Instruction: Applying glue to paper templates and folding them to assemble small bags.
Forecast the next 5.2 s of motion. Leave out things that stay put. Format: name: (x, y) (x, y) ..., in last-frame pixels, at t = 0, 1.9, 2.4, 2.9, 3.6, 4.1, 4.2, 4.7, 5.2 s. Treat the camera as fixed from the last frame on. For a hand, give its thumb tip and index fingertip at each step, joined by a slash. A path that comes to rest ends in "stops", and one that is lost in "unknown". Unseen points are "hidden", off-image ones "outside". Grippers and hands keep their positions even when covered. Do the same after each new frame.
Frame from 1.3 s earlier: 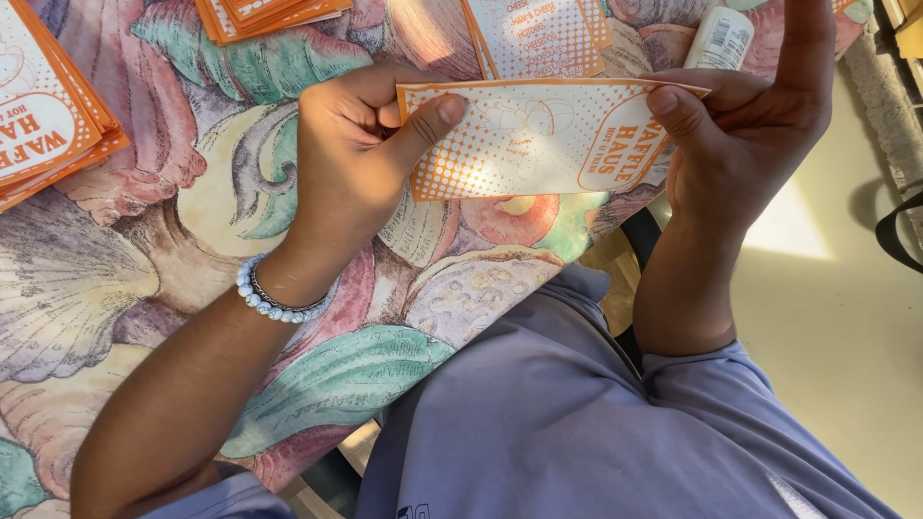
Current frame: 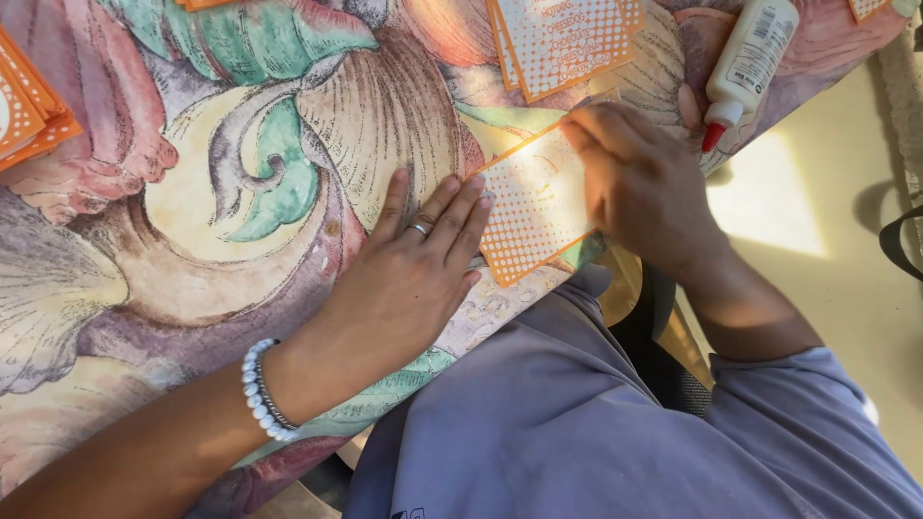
folded orange and white paper bag: (548, 199) hidden hidden hidden outside stops
orange and white paper bag template: (567, 36) (567, 36) (567, 36) (567, 36) (608, 10) (534, 150) (548, 162) (601, 92) (576, 112)
left hand: (483, 274)/(490, 201) (500, 304)/(525, 267) (497, 301)/(526, 262) (500, 298)/(528, 263) (507, 104)/(547, 20) (499, 65)/(496, 78) (507, 77)/(502, 61) (492, 70)/(475, 82) (550, 173)/(581, 128)

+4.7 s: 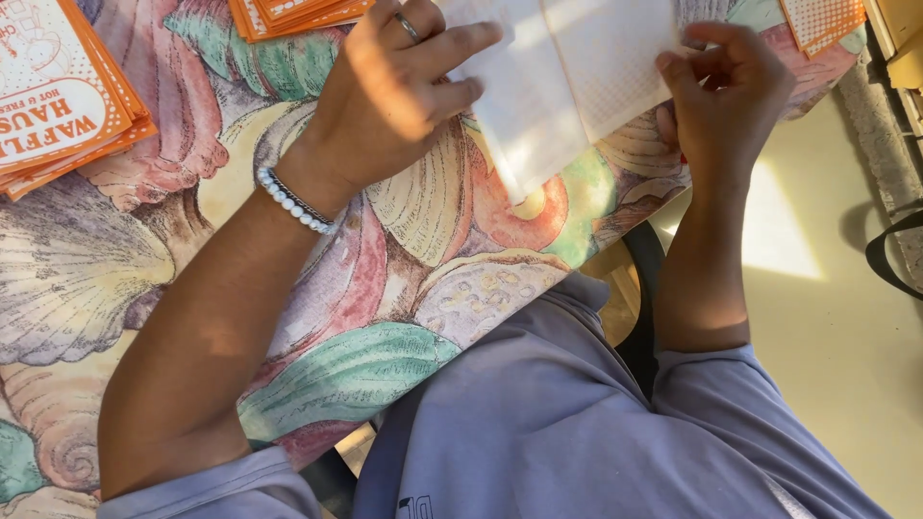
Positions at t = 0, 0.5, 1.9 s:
orange and white paper bag template: (568, 79) (551, 99) (561, 111)
white glue bottle with red tip: (709, 84) (708, 86) (624, 199)
left hand: (485, 75)/(470, 84) (539, 170)/(564, 129) (514, 204)/(577, 137)
right hand: (666, 55)/(684, 40) (676, 91)/(732, 46) (583, 185)/(598, 178)

